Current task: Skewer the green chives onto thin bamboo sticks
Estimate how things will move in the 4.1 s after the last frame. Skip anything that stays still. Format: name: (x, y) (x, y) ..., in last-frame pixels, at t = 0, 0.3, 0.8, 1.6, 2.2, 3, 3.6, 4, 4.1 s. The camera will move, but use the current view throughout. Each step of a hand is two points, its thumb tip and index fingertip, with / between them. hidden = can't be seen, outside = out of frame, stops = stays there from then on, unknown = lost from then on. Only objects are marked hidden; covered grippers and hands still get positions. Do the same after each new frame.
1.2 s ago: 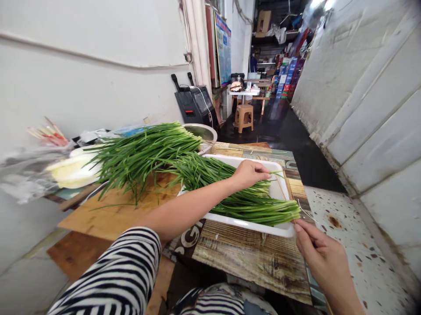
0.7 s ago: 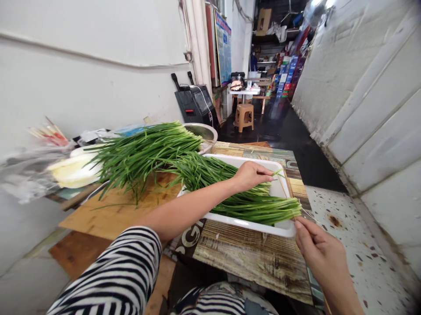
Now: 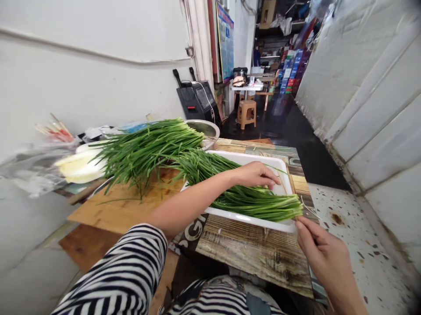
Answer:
single chive stalk: hidden hidden (269, 167) (277, 169) (277, 169) (277, 168) (278, 168) (289, 190) (283, 189)
left hand: (274, 188)/(282, 189) (262, 180)/(261, 180) (268, 169)/(272, 169) (275, 173)/(277, 169) (274, 172)/(276, 168) (273, 171)/(276, 167) (274, 173)/(277, 169) (279, 188)/(286, 185) (276, 190)/(283, 192)
right hand: (297, 226)/(292, 219) (299, 227)/(294, 219) (298, 224)/(293, 218) (298, 223)/(293, 216) (299, 223)/(293, 217) (298, 223)/(293, 217) (298, 222)/(293, 217) stops

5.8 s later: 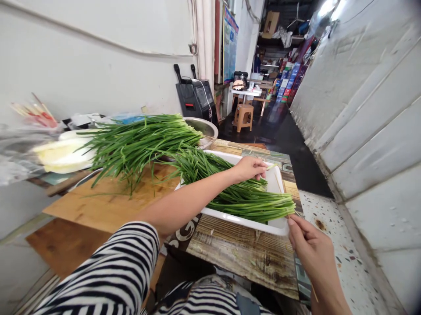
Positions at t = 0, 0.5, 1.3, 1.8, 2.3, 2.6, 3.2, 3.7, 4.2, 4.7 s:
single chive stalk: (269, 167) (269, 168) (271, 170) (272, 170) (272, 170) (272, 169) (276, 168) (281, 174) (297, 191) hidden
left hand: (267, 170)/(269, 171) (268, 170)/(269, 173) (268, 171)/(272, 173) (271, 171)/(273, 174) (270, 171)/(274, 172) (269, 170)/(271, 173) (272, 170)/(274, 169) (281, 175)/(281, 174) (291, 191)/(300, 195) (298, 186)/(299, 192)
right hand: (288, 221)/(285, 217) (288, 220)/(284, 216) (288, 221)/(284, 216) (289, 222)/(285, 216) (290, 222)/(284, 216) (290, 221)/(284, 215) (289, 222)/(282, 216) (292, 215)/(284, 208) (293, 218)/(284, 210) (295, 219)/(282, 213)

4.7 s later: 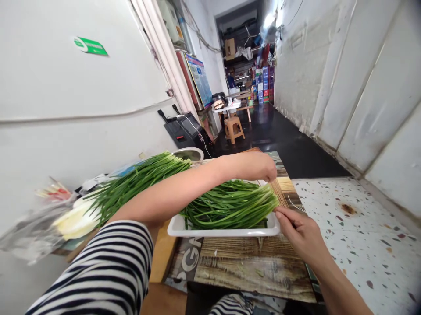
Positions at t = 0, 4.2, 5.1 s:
skewered bunch of green chives: (242, 208) (261, 210) (247, 217)
small pile of loose chives: (224, 188) (224, 188) (203, 195)
left hand: (269, 182)/(267, 188) (243, 243)/(254, 214) (222, 216)/(238, 185)
right hand: (278, 214)/(270, 212) (291, 234)/(290, 221) (275, 231)/(271, 225)

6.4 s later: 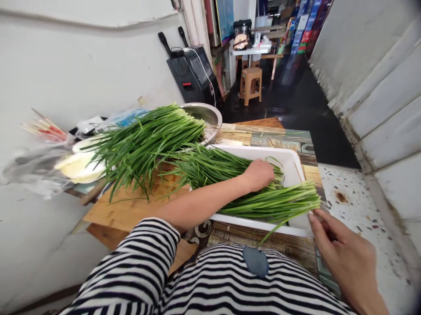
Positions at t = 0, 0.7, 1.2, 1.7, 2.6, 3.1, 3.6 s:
left hand: (270, 177)/(267, 179) (276, 159)/(279, 158) (278, 157)/(282, 158) (278, 159)/(283, 157) (263, 176)/(262, 177) (283, 163)/(285, 161) (282, 164)/(285, 162)
right hand: (313, 217)/(313, 208) (309, 210)/(304, 202) (308, 210)/(302, 203) (309, 209)/(303, 203) (313, 222)/(311, 216) stops

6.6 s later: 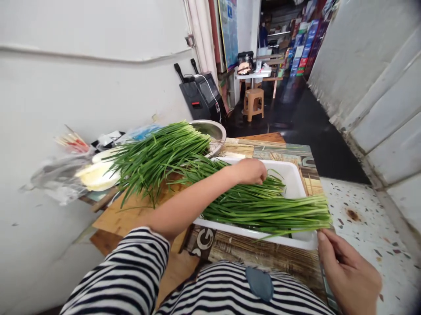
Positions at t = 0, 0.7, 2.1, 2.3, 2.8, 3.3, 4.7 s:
skewered bunch of green chives: (280, 214) (277, 215) (272, 208) (272, 207) (272, 207) (272, 206) (276, 206)
small pile of loose chives: (210, 171) (221, 178) (215, 174) stops
left hand: (260, 182)/(263, 182) (242, 204)/(248, 193) (280, 172)/(283, 172) (282, 171)/(286, 171) (285, 169)/(290, 165) (285, 169)/(290, 166) (269, 182)/(269, 181)
right hand: (321, 238)/(320, 230) (317, 236)/(317, 227) (313, 220)/(308, 214) (313, 220)/(309, 213) (314, 219)/(309, 212) (314, 219)/(308, 212) (317, 223)/(312, 218)

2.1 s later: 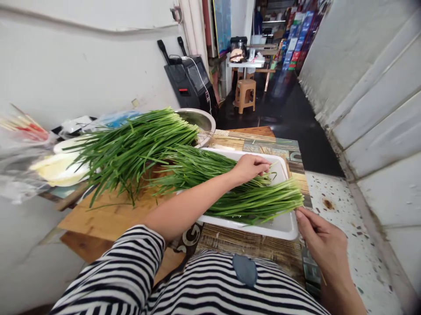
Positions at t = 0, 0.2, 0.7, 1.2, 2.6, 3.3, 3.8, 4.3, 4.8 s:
left hand: (269, 167)/(272, 167) (272, 165)/(276, 166) (275, 164)/(279, 160) (275, 164)/(279, 161) (258, 176)/(258, 176) (275, 164)/(279, 162) (275, 163)/(280, 162) (275, 164)/(281, 163) (271, 166)/(273, 169)

